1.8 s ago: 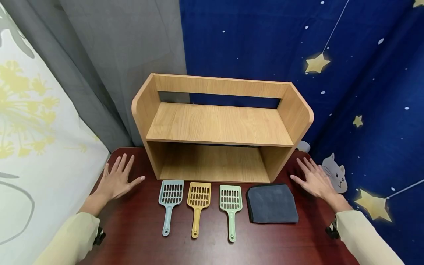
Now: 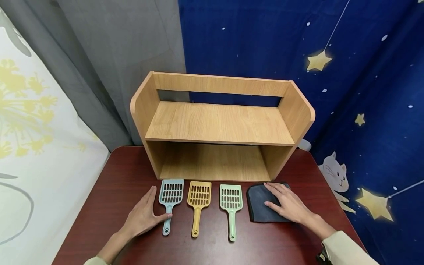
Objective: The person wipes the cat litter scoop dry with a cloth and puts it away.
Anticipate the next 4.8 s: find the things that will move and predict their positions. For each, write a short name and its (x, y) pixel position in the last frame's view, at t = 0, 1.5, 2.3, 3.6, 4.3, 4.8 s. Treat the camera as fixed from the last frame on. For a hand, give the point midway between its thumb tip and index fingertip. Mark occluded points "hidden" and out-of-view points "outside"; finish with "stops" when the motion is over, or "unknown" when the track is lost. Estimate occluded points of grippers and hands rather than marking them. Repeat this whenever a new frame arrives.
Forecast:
light blue litter scoop: (170, 199) (171, 197) (168, 195) (205, 188) (220, 192) (224, 196)
dark gray folded cloth: (268, 204) (271, 204) (273, 198) (256, 182) (236, 174) (228, 174)
left hand: (159, 201) (159, 201) (154, 203) (190, 191) (205, 193) (209, 196)
right hand: (261, 194) (250, 188) (263, 178) (257, 166) (235, 167) (229, 170)

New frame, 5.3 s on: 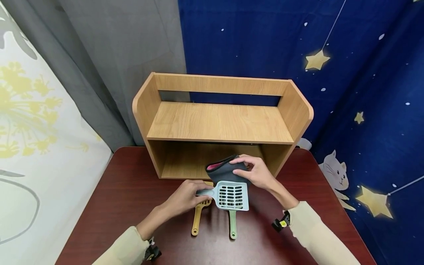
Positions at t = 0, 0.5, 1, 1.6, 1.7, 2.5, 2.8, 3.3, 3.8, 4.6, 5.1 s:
light blue litter scoop: (224, 194) (215, 190) (219, 188) (218, 184) (221, 184) (219, 183) (221, 180) (220, 178) (220, 179) (225, 180) (223, 181)
dark gray folded cloth: (228, 172) (246, 179) (246, 187) (236, 190) (240, 189) (237, 190) (245, 181) (250, 178) (250, 172) (243, 182) (250, 178)
left hand: (208, 195) (200, 191) (206, 189) (212, 185) (211, 185) (213, 185) (210, 183) (206, 182) (204, 183) (208, 184) (207, 184)
right hand: (229, 169) (243, 166) (232, 170) (223, 180) (227, 178) (225, 179) (237, 171) (245, 163) (251, 156) (242, 162) (247, 159)

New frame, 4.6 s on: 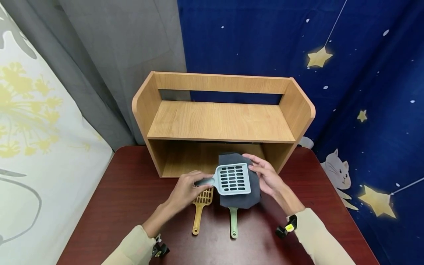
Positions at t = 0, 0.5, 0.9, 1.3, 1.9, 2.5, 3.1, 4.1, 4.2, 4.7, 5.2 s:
light blue litter scoop: (225, 180) (224, 180) (228, 181) (221, 181) (215, 179) (213, 172) (217, 169) (216, 167) (217, 166) (217, 167) (214, 170)
dark gray folded cloth: (244, 181) (250, 177) (234, 188) (251, 183) (255, 181) (248, 182) (230, 190) (233, 184) (230, 190) (233, 187) (240, 184)
left hand: (208, 184) (208, 184) (213, 184) (205, 184) (200, 183) (198, 177) (205, 175) (204, 174) (205, 174) (205, 175) (198, 177)
right hand: (243, 162) (248, 159) (238, 166) (251, 164) (259, 166) (252, 175) (226, 184) (228, 178) (224, 181) (228, 180) (242, 174)

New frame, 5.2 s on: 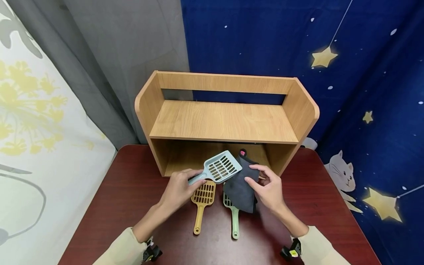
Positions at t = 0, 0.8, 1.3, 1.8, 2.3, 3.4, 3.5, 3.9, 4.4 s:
light blue litter scoop: (216, 170) (207, 151) (202, 137) (198, 123) (193, 116) (204, 112) stops
dark gray folded cloth: (242, 185) (257, 181) (268, 181) (280, 183) (284, 185) (280, 186) stops
left hand: (200, 177) (190, 159) (184, 144) (183, 128) (181, 121) (199, 120) (199, 117) (194, 117) (183, 131)
right hand: (244, 174) (262, 170) (271, 170) (281, 171) stops

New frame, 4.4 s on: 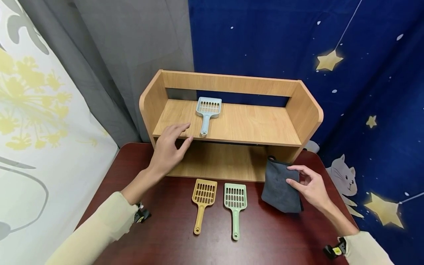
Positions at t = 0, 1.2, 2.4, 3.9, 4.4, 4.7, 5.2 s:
yellow litter scoop: (203, 200) (203, 200) (203, 200) (201, 196) (206, 192) (212, 189) (224, 187)
dark gray folded cloth: (282, 186) (258, 185) (241, 183) (244, 181) (250, 183) (250, 182) (244, 181)
left hand: (187, 131) (188, 188) (195, 203) (187, 204) (192, 196) (197, 192) (209, 188)
right hand: (285, 175) (262, 177) (247, 173) (249, 172) (252, 172) (252, 170) (241, 169)

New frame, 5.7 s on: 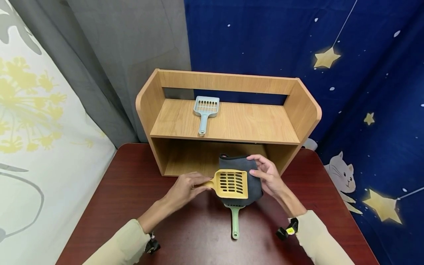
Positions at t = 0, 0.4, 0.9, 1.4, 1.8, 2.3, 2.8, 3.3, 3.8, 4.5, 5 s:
yellow litter scoop: (223, 184) (220, 180) (227, 182) (226, 179) (224, 182) (227, 190) (229, 192) (223, 189) (227, 192) (219, 185) (223, 185)
dark gray folded cloth: (246, 180) (251, 177) (235, 183) (254, 177) (256, 174) (249, 171) (240, 171) (252, 175) (237, 172) (259, 178) (244, 191)
left hand: (207, 185) (205, 183) (211, 185) (210, 182) (208, 184) (213, 191) (215, 192) (209, 190) (214, 193) (204, 187) (213, 185)
right hand: (245, 166) (251, 163) (240, 166) (256, 162) (262, 160) (249, 164) (243, 167) (251, 165) (237, 167) (259, 165) (227, 175)

